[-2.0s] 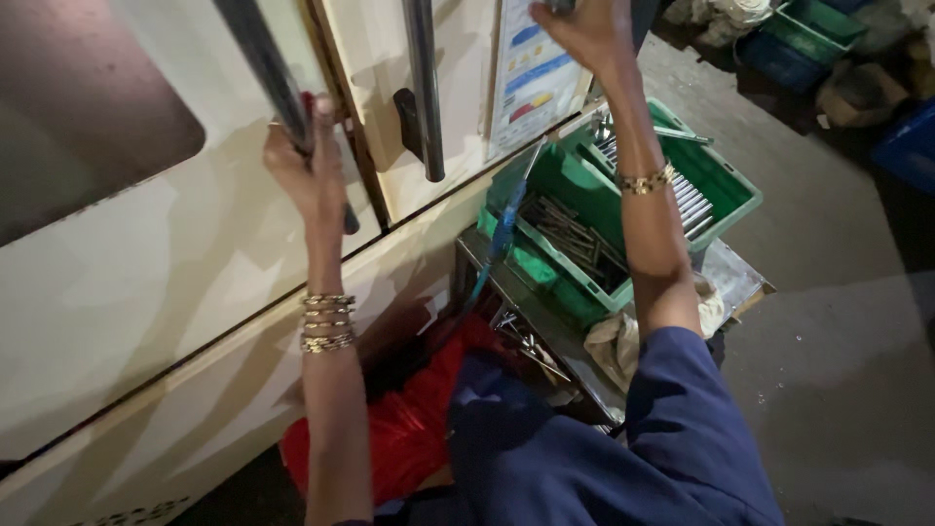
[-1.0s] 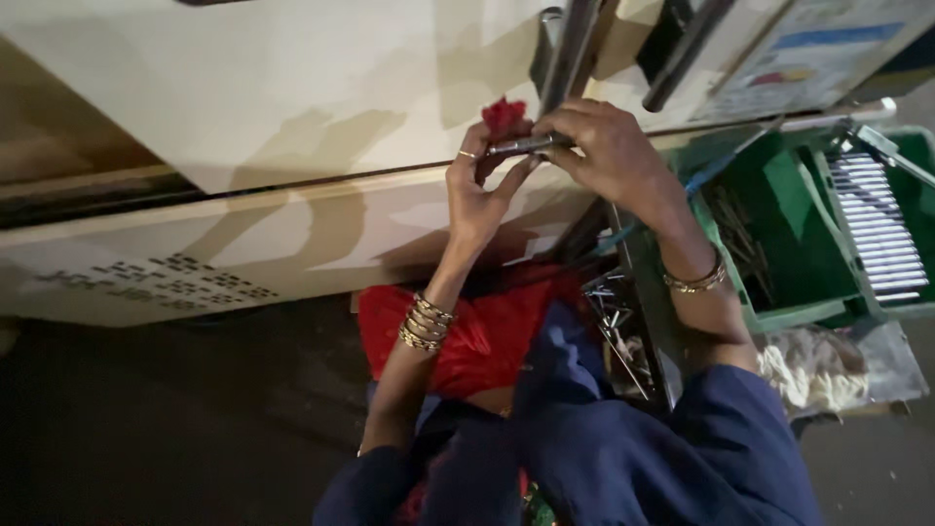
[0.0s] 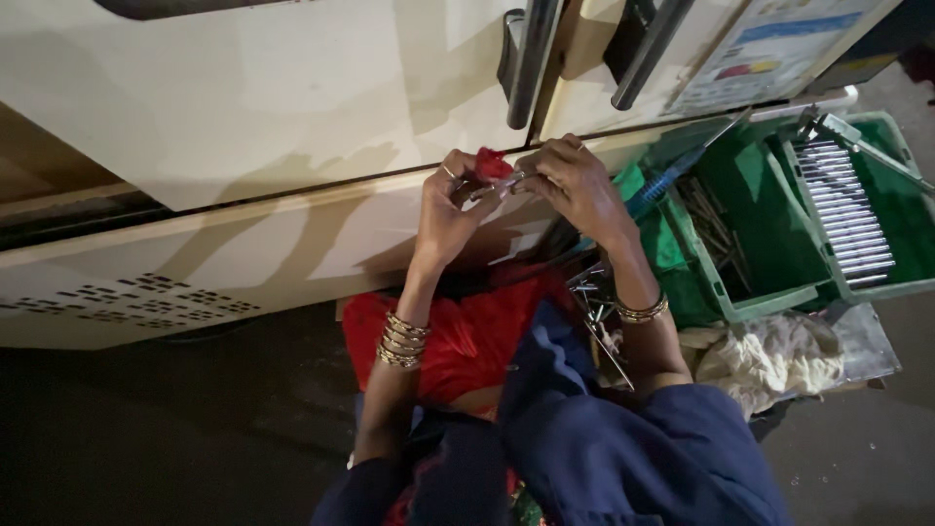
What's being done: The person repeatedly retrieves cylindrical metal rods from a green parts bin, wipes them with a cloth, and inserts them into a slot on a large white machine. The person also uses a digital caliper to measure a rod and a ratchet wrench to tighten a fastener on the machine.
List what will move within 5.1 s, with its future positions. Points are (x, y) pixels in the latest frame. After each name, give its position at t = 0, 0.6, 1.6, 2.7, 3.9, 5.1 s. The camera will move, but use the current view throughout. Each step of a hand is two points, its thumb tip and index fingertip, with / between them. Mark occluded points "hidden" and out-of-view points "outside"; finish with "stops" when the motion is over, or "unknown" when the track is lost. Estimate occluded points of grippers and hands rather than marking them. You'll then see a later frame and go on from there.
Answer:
shiny hollow metal rod: (508, 183) (566, 147) (485, 173) (482, 170) (481, 169) (473, 169)
left hand: (505, 194)/(492, 171) (426, 174)/(388, 137) (480, 173)/(452, 130) (472, 171)/(441, 131) (474, 174)/(447, 146) (468, 174)/(446, 146)
right hand: (524, 184)/(524, 167) (584, 153)/(580, 149) (510, 193)/(500, 178) (498, 189)/(505, 169) (493, 176)/(493, 158) (499, 183)/(485, 160)

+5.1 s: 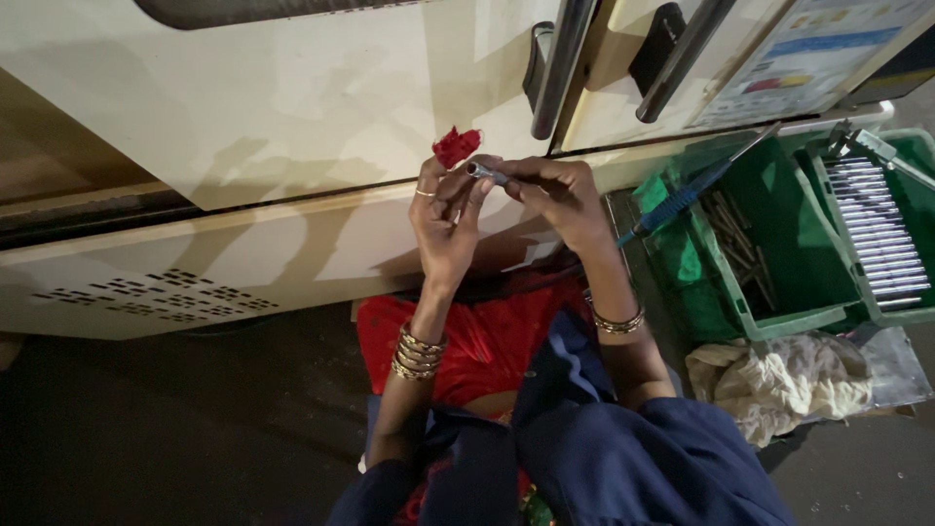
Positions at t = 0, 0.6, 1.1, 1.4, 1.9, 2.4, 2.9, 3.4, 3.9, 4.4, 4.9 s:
shiny hollow metal rod: (492, 175) (478, 170) (487, 187) (493, 188) (539, 228) (477, 199) (455, 207) (271, 227) (231, 275) (228, 286) (243, 285)
blue air blow gun: (684, 196) (684, 196) (684, 196) (684, 196) (684, 196) (684, 196) (700, 173) (416, 280) (339, 316) (316, 325) (289, 319)
left hand: (488, 180)/(467, 152) (465, 168)/(433, 144) (481, 179)/(445, 143) (494, 189)/(464, 150) (536, 228)/(524, 192) (470, 184)/(492, 185) (420, 176)/(442, 177) (221, 215)/(241, 216) (171, 270)/(193, 273) (178, 281)/(192, 282) (189, 277)/(208, 284)
right hand: (518, 190)/(504, 166) (526, 187)/(527, 152) (513, 213)/(502, 198) (519, 223)/(523, 172) (519, 203)/(513, 175) (612, 191)/(646, 165) (666, 169)/(721, 163) (430, 297)/(420, 261) (362, 336)/(349, 298) (344, 341)/(340, 304) (320, 325)/(345, 307)

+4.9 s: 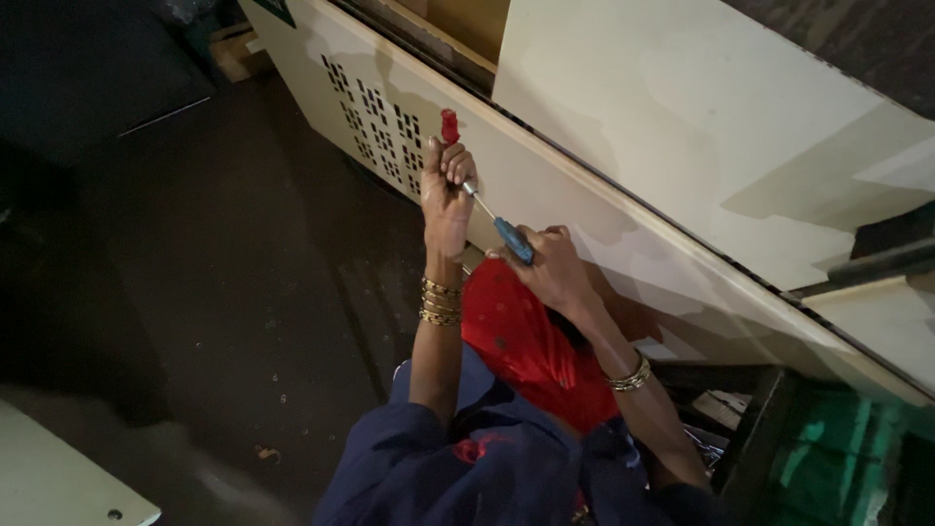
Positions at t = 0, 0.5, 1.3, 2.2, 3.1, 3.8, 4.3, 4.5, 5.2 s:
shiny hollow metal rod: (457, 175) (478, 175) (700, 307) (816, 358) (842, 361) (904, 513) (886, 501) (869, 487) (865, 479)
blue air blow gun: (513, 240) (701, 313) outside outside stops
left hand: (430, 140)/(438, 156) (466, 165)/(470, 143) (708, 306)/(693, 328) (820, 350)/(788, 372) (848, 347)/(803, 353) (906, 503)/(906, 514) (890, 493)/(900, 499) (879, 480)/(883, 487) (879, 474)/(887, 477)
right hand: (492, 254)/(518, 255) (616, 301)/(645, 287) (901, 407)/outside outside (914, 428)/outside outside outside outside outside

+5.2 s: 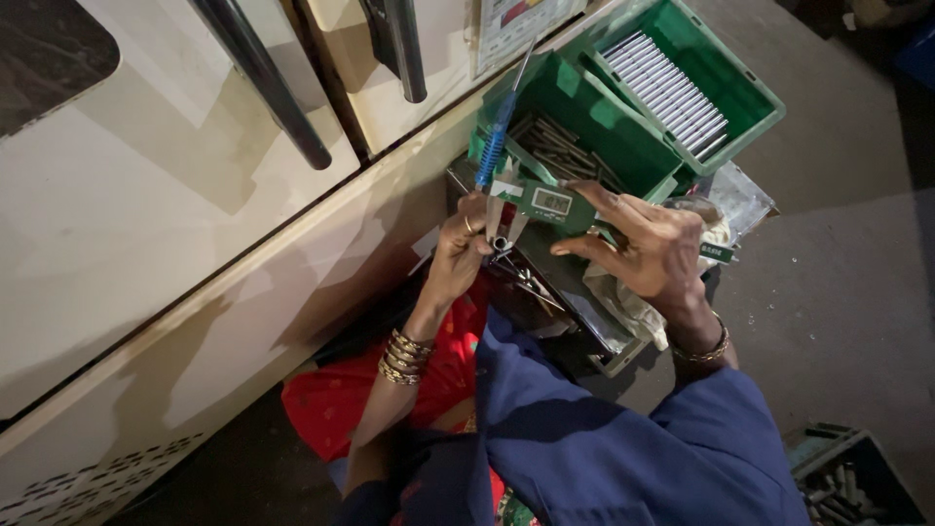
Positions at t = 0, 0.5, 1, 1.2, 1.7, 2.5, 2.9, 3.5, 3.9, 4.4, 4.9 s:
shiny hollow metal rod: (500, 244) (493, 233) (452, 221) (447, 221) (446, 219) (426, 245) (425, 248) (425, 250) (425, 246) (430, 239) (431, 240)
digital caliper: (570, 207) (556, 197) (504, 181) (495, 183) (492, 184) (470, 200) (468, 201) (468, 203) (467, 201) (471, 199) (473, 196)
left hand: (493, 238)/(506, 224) (487, 229)/(497, 218) (441, 221)/(456, 212) (435, 220)/(450, 224) (436, 221)/(444, 233) (417, 244)/(436, 217) (414, 251)/(439, 227) (413, 251)/(436, 234) (415, 247)/(434, 228) (420, 238)/(440, 220) (422, 241)/(440, 216)
right hand: (557, 254)/(574, 181) (549, 230)/(571, 172) (511, 206)/(522, 165) (505, 212)/(513, 166) (505, 218)/(509, 162) (482, 237)/(481, 170) (481, 241)/(480, 173) (480, 242)/(483, 173) (479, 239)/(485, 173) (487, 231)/(484, 166) (489, 232)/(489, 165)

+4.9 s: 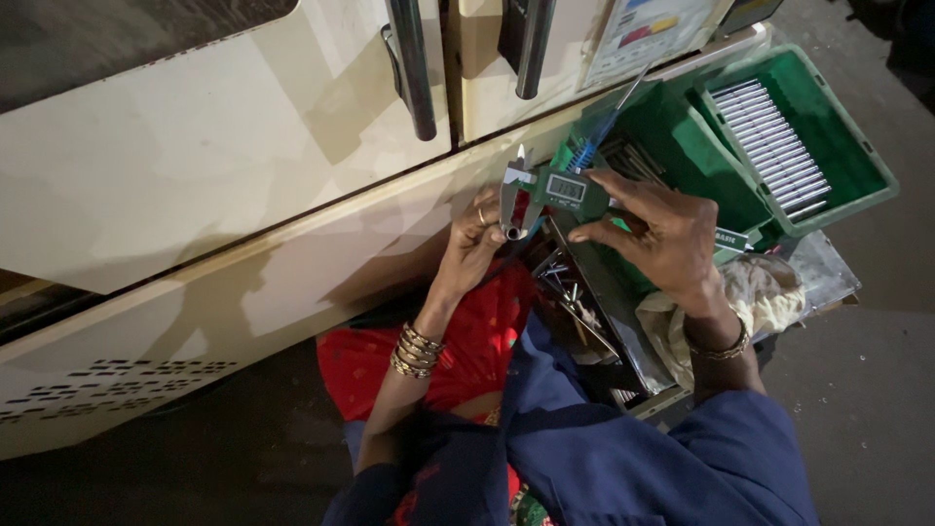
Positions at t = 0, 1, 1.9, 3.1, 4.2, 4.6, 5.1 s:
shiny hollow metal rod: (511, 234) (506, 219) (486, 205) (483, 209) (475, 251) (489, 238) (504, 221)
digital caliper: (583, 194) (578, 183) (569, 184) (537, 193) (535, 205) (582, 192) (755, 101)
left hand: (505, 232)/(524, 213) (516, 233)/(517, 211) (497, 238)/(482, 227) (461, 212)/(448, 168) (455, 236)/(430, 182) (476, 233)/(471, 203) (503, 231)/(509, 244)
right hand: (577, 235)/(594, 171) (570, 218)/(589, 166) (559, 205)/(575, 172) (551, 226)/(544, 175) (546, 245)/(547, 180) (578, 218)/(595, 174) (721, 100)/(744, 86)

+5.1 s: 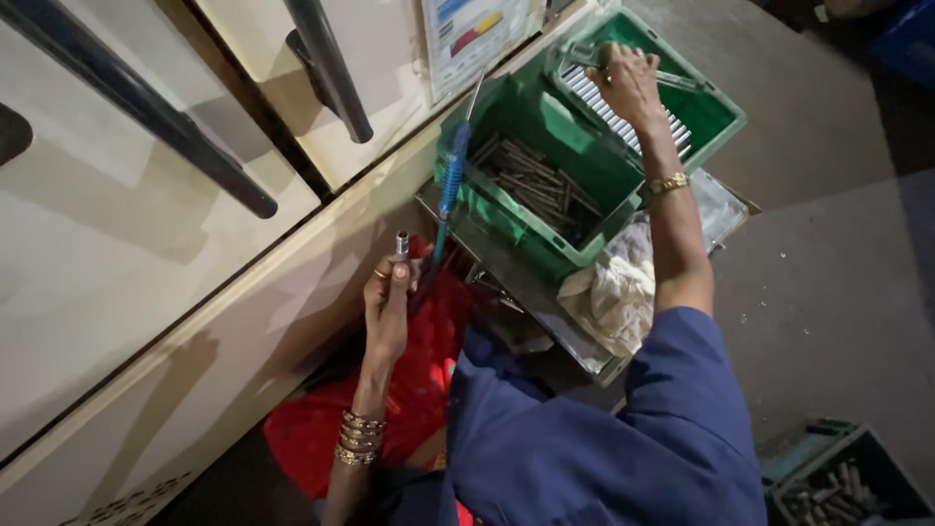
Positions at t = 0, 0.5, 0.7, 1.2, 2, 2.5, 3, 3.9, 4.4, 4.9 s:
shiny hollow metal rod: (402, 254) (414, 244) (448, 236) (701, 133) (685, 166) (675, 165) hidden hidden hidden hidden
white sliding machine door with window and black handle: (80, 248) (80, 248) (80, 248) (80, 248) (80, 248) (138, 224) (72, 238) (10, 295) (44, 265) (93, 241)
left hand: (402, 266)/(415, 274) (414, 257)/(421, 251) (445, 258)/(431, 234) (403, 254)/(385, 234) (190, 176)/(172, 171) (204, 102)/(195, 126) (183, 75)/(141, 54) (90, 135)/(95, 131) (141, 115)/(144, 113) (188, 103)/(189, 107)
right hand: (587, 71)/(604, 52) (572, 71)/(590, 31) (496, 210)/(481, 195) (684, 132)/(702, 134) (694, 145)/(721, 124) (688, 139)/(706, 120) (673, 136)/(703, 129) (676, 117)/(694, 121) (669, 121)/(687, 120) (666, 161)/(685, 149)

